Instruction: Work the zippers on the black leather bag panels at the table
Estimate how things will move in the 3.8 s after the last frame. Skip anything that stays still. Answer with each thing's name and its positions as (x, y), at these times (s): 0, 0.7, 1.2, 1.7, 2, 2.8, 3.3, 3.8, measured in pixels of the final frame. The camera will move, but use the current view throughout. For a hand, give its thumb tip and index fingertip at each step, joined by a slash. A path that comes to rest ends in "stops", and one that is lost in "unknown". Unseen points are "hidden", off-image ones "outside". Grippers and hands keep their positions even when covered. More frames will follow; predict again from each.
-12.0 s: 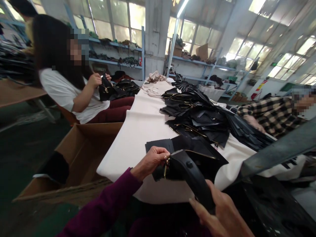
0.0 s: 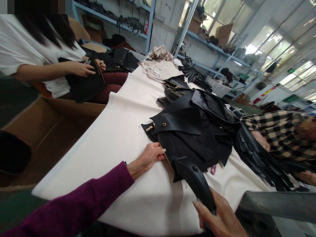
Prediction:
black handheld heat tool: (197, 181) (193, 178) (194, 166) (195, 174) (183, 161) (192, 162) outside (234, 236)
black leather zippered bag panel: (188, 142) (188, 142) (186, 139) (203, 145) (200, 143) (199, 147) (190, 158) (190, 158)
left hand: (168, 150)/(168, 147) (169, 152)/(169, 148) (158, 133)/(162, 129) (167, 131)/(163, 136) (165, 133)/(160, 138) (174, 144)/(173, 147) (191, 198)/(187, 204) (200, 193)/(198, 204)
right hand: (194, 197)/(198, 205) (192, 194)/(196, 205) (192, 180)/(199, 198) (192, 193)/(200, 212) (180, 175)/(183, 180) (189, 175)/(193, 187) outside outside

